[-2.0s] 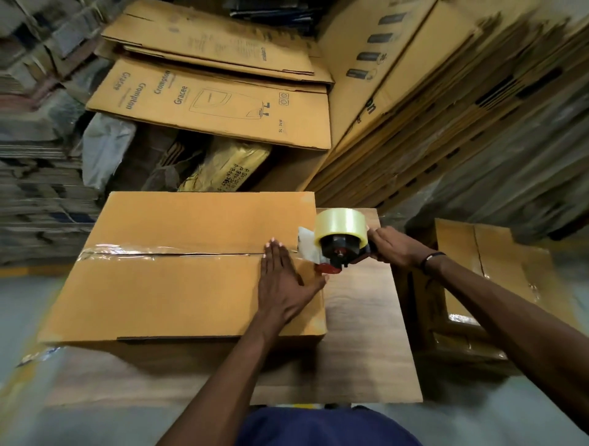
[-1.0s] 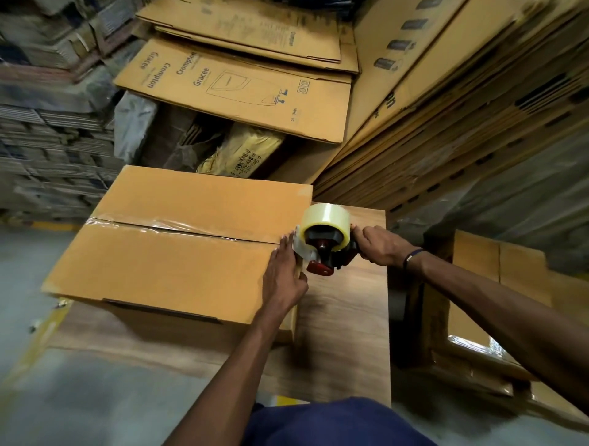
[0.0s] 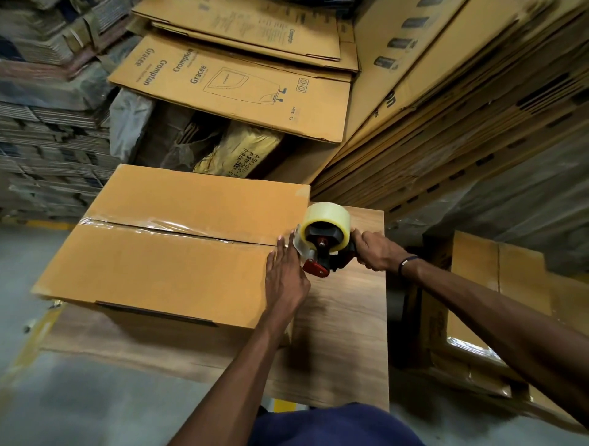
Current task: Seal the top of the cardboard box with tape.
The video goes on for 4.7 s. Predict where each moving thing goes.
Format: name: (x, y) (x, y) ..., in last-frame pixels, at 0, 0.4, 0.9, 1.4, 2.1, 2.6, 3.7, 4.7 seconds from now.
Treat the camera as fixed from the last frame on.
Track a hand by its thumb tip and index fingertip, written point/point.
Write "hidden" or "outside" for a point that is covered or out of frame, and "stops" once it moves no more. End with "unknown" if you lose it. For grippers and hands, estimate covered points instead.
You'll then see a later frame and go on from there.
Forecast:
red tape dispenser with tape roll: (325, 239) (337, 240) (325, 241) (319, 241) (319, 240) (322, 242) (321, 242) (348, 263)
right hand: (352, 228)/(362, 260) (361, 228)/(374, 261) (350, 226)/(365, 254) (346, 220)/(358, 240) (346, 219)/(361, 242) (350, 224)/(366, 256) (346, 224)/(364, 255) (358, 287)/(366, 294)

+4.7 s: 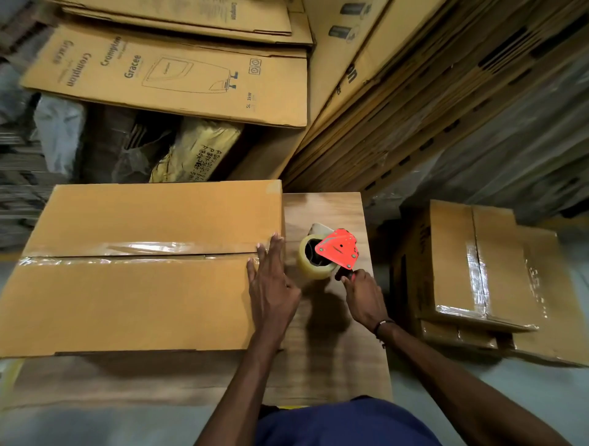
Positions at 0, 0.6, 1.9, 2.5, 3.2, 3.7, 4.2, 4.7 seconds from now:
brown cardboard box: (150, 264) (151, 265) (133, 268) (142, 267) (144, 272) (143, 270) (139, 271) (133, 271)
red tape dispenser with tape roll: (331, 253) (330, 263) (325, 273) stops
left hand: (281, 287)/(276, 236) (285, 281)/(264, 238) (232, 273)/(226, 240) (181, 289)/(188, 257) (167, 287)/(177, 260) (130, 286)/(139, 255) (104, 291)/(107, 253) (99, 335)/(105, 301)
right hand: (345, 278)/(354, 283) (341, 300)/(346, 298) (230, 251)/(244, 227) (205, 277)/(203, 256) (203, 270)/(204, 257) (150, 273)/(150, 255) (125, 275)/(133, 249) (151, 253)/(151, 234)

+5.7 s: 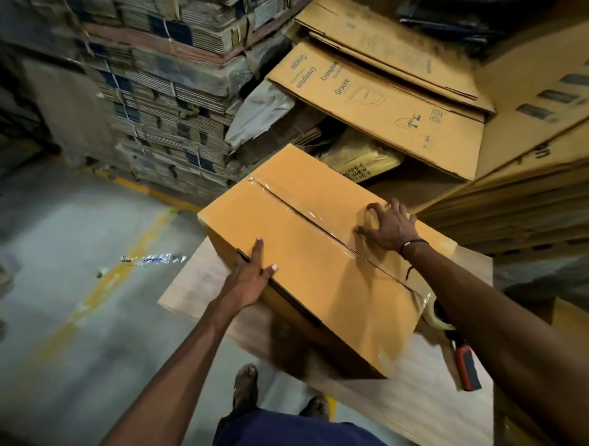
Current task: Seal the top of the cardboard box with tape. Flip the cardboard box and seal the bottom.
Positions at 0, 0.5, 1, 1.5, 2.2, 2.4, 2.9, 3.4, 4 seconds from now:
brown cardboard box: (322, 248) (323, 267) (332, 266) (331, 264) (334, 262) (335, 261) (336, 255) (334, 263) (344, 232)
left hand: (275, 262)/(258, 236) (257, 233)/(236, 220) (286, 212)/(278, 193) (287, 208)/(282, 189) (287, 208)/(282, 190) (288, 208)/(281, 190) (282, 277)/(275, 246) (283, 312)/(274, 276) (297, 274)/(289, 243)
right hand: (356, 230)/(369, 209) (362, 237)/(387, 222) (372, 258)/(397, 251) (324, 236)/(341, 217) (313, 249)/(337, 231) (310, 266)/(334, 246) (308, 279)/(332, 259) (289, 354)/(309, 320) (319, 320)/(308, 291)

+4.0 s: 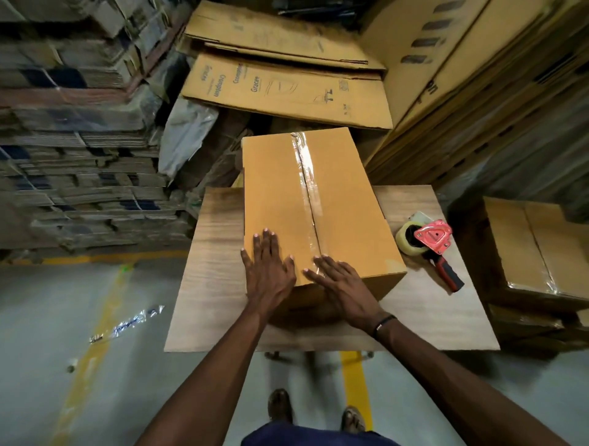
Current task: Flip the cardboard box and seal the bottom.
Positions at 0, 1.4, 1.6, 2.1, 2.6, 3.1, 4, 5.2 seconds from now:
red tape dispenser with tape roll: (427, 240) (430, 235) (428, 233) (451, 210) (431, 156) (325, 191) (293, 243) (296, 262)
left hand: (291, 257)/(271, 234) (420, 222)/(414, 218) (415, 223)/(409, 219) (407, 209)/(407, 213) (408, 178)/(415, 183) (303, 235)/(308, 226) (235, 278)/(235, 279) (240, 283)/(241, 295)
right hand: (325, 286)/(306, 266) (427, 249)/(438, 260) (427, 247)/(436, 260) (475, 207)/(468, 238) (471, 147)/(444, 183) (356, 175)/(339, 217) (315, 233)/(318, 264) (314, 235)/(328, 277)

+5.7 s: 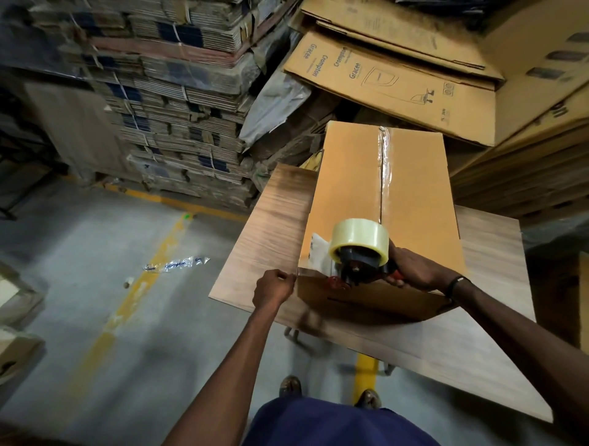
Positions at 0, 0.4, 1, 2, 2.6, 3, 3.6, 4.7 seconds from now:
red tape dispenser with tape roll: (356, 254) (355, 254) (419, 262) (485, 272) (470, 273) (497, 291) (489, 281) (490, 277)
left hand: (296, 273)/(291, 282) (323, 252)/(306, 246) (319, 251)/(297, 237) (429, 280)/(422, 239) (452, 272)/(417, 257) (434, 269)/(421, 241) (481, 292)/(445, 246) (462, 279)/(453, 245)
right hand: (384, 235)/(387, 278) (382, 236)/(386, 278) (453, 243)/(459, 286) (522, 255)/(524, 300) (513, 260)/(506, 304) (537, 274)/(545, 320) (526, 265)/(533, 309) (531, 260)/(536, 305)

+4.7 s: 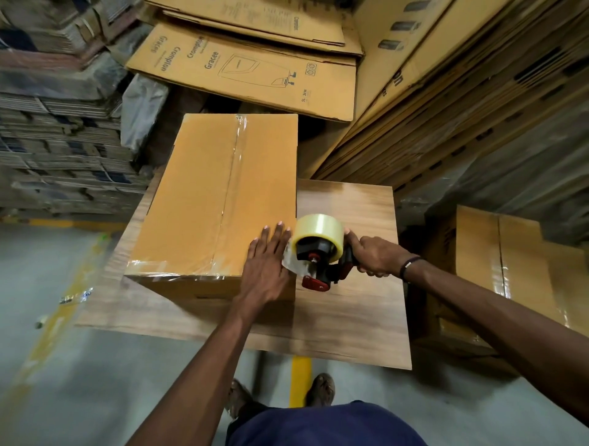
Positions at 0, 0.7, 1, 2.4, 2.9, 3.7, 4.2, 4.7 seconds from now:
red tape dispenser with tape roll: (318, 251) (312, 251) (312, 250) (315, 257) (355, 235) (356, 262) (355, 266) (349, 265)
right hand: (344, 229)/(361, 270) (339, 228)/(356, 260) (336, 229)/(355, 265) (340, 238)/(355, 262) (382, 236)/(386, 251) (356, 297)/(356, 303) (354, 304)/(355, 303) (314, 233)/(307, 224)

